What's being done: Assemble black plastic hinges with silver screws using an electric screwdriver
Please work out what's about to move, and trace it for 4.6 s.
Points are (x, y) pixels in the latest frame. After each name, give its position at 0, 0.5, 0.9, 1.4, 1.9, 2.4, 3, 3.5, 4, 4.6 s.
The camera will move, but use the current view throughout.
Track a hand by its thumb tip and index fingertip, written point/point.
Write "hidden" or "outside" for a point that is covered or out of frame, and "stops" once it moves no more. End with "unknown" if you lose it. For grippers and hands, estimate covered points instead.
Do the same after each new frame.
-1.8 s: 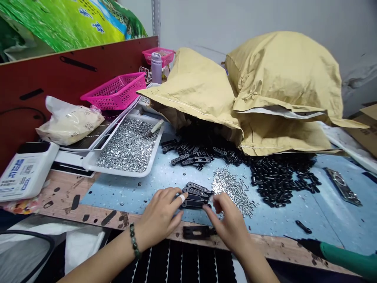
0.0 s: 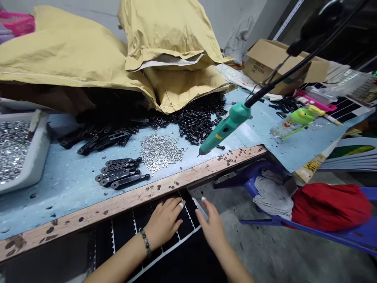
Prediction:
bunch of black plastic hinges: (121, 174) (121, 174) (121, 174) (121, 174) (121, 177) (128, 180) (129, 181) (118, 180) (131, 179) (133, 180)
left hand: (178, 218)/(187, 203) (177, 220)/(186, 200) (175, 222)/(181, 198) (160, 192)/(179, 207) (100, 189)/(107, 171) (86, 194)/(104, 174) (93, 191)/(107, 171) (82, 172)/(93, 157) (94, 183)/(107, 167) (104, 178)/(110, 163)
right hand: (199, 208)/(202, 198) (185, 214)/(186, 206) (183, 209)/(183, 207) (173, 199)/(179, 200) (121, 175)/(122, 181) (112, 164)/(121, 173) (117, 166)/(122, 170) (102, 162)/(104, 168) (116, 153)/(125, 163) (120, 157)/(125, 161)

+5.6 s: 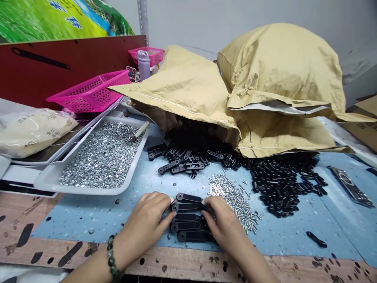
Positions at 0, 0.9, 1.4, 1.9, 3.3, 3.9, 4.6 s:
bunch of black plastic hinges: (191, 218) (183, 233) (181, 241) (182, 240) (196, 225) (164, 241) (174, 236)
left hand: (174, 209)/(175, 206) (179, 234)/(180, 242) (180, 241)/(182, 227) (184, 248)/(182, 221) (188, 237)/(196, 207) (160, 229)/(167, 229) (166, 221)/(170, 192)
right hand: (208, 208)/(204, 205) (197, 236)/(190, 241) (205, 249)/(190, 244) (201, 244)/(211, 203) (212, 220)/(204, 200) (196, 220)/(191, 189) (189, 199)/(185, 197)

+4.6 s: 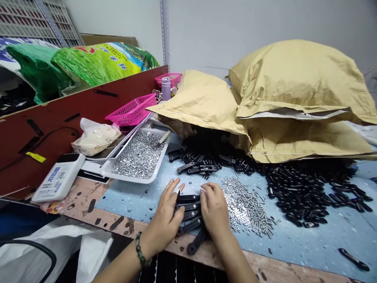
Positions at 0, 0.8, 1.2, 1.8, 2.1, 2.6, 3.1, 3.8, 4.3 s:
left hand: (184, 205)/(187, 183) (191, 248)/(197, 223) (191, 262)/(198, 238) (191, 265)/(200, 236) (189, 269)/(199, 236) (180, 260)/(195, 235) (182, 259)/(196, 237) (163, 238)/(180, 216) (174, 253)/(185, 231)
right hand: (203, 190)/(199, 189) (208, 220)/(208, 222) (203, 222)/(202, 225) (204, 223)/(206, 217) (202, 223)/(204, 216) (203, 223)/(203, 228) (203, 224)/(204, 226) (193, 229)/(190, 231) (194, 217)/(193, 222)

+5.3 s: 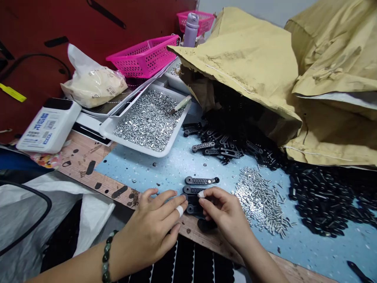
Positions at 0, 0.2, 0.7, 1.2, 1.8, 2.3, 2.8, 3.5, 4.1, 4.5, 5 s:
bunch of black plastic hinges: (199, 200) (198, 199) (199, 199) (213, 206) (213, 206) (209, 203) (199, 201) stops
left hand: (177, 218)/(191, 208) (178, 218)/(192, 207) (180, 218)/(195, 203) outside outside (220, 232)/(239, 239) (176, 210)/(190, 195) (186, 209)/(194, 194) (182, 196)/(195, 184) (183, 196)/(195, 185) (185, 193)/(199, 182)
right hand: (201, 199)/(200, 199) (200, 197)/(198, 199) (204, 207)/(200, 197) outside/(254, 280) outside (240, 246)/(239, 229) (210, 186)/(213, 197) (204, 187)/(214, 189) (202, 173)/(205, 176) (200, 172)/(202, 176) (201, 175)/(204, 171)

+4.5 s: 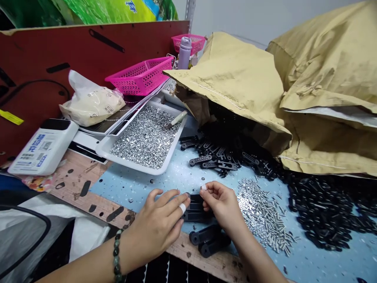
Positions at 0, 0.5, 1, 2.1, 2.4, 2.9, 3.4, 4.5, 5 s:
bunch of black plastic hinges: (201, 219) (200, 220) (207, 225) hidden hidden hidden hidden hidden hidden
black plastic hinge arm: hidden hidden hidden (202, 186) (218, 183) (240, 201) (248, 230) (216, 193) (221, 207)
small black plastic link: hidden hidden hidden hidden (327, 191) (275, 188) (262, 231) (230, 194) (228, 212)
left hand: (182, 216)/(194, 203) (185, 213)/(198, 200) (210, 250)/(215, 206) unknown
right hand: (199, 189)/(202, 191) (201, 191)/(203, 187) (212, 226)/(215, 204) (207, 181)/(198, 176) (301, 183)/(299, 173) (270, 190)/(265, 174) (243, 222)/(245, 223) (226, 203)/(227, 194) (232, 215)/(223, 213)

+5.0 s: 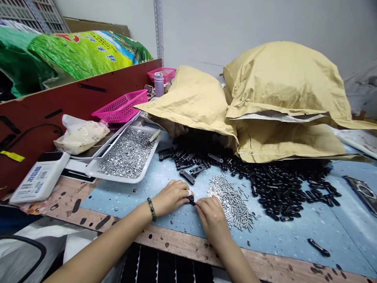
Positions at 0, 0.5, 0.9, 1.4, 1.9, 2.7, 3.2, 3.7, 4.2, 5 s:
black plastic hinge arm: (186, 199) (186, 201) (186, 208) (186, 204) stops
black plastic hinge arm: (187, 177) (187, 177) (187, 177) (196, 181) (201, 182) (198, 195) (193, 192) stops
black plastic hinge arm: (197, 170) (197, 170) (197, 170) (197, 170) (197, 170) (197, 170) (197, 170) (199, 175) (199, 177) (186, 172)
small black plastic link: (193, 202) (192, 206) (192, 213) stops
small black plastic link: hidden hidden hidden (237, 170) (208, 184) (201, 203) (196, 203) stops
small black plastic link: hidden hidden hidden hidden hidden hidden hidden (228, 165) (212, 173) (197, 171)
left hand: (189, 200)/(193, 198) (190, 199)/(192, 200) (185, 204)/(189, 201) (197, 183)/(194, 185) (204, 187)/(201, 188) (196, 196)/(203, 196) (194, 179)/(200, 162) (204, 175)/(205, 174) (208, 178)/(201, 181) (191, 172)/(190, 172)
right hand: (198, 206)/(193, 205) (196, 209)/(192, 208) (194, 191)/(196, 188) (233, 170)/(234, 170) (210, 185)/(206, 185) (206, 207)/(200, 205) (202, 172)/(197, 164) (228, 168)/(226, 162) (209, 172)/(214, 177) (199, 190)/(200, 187)

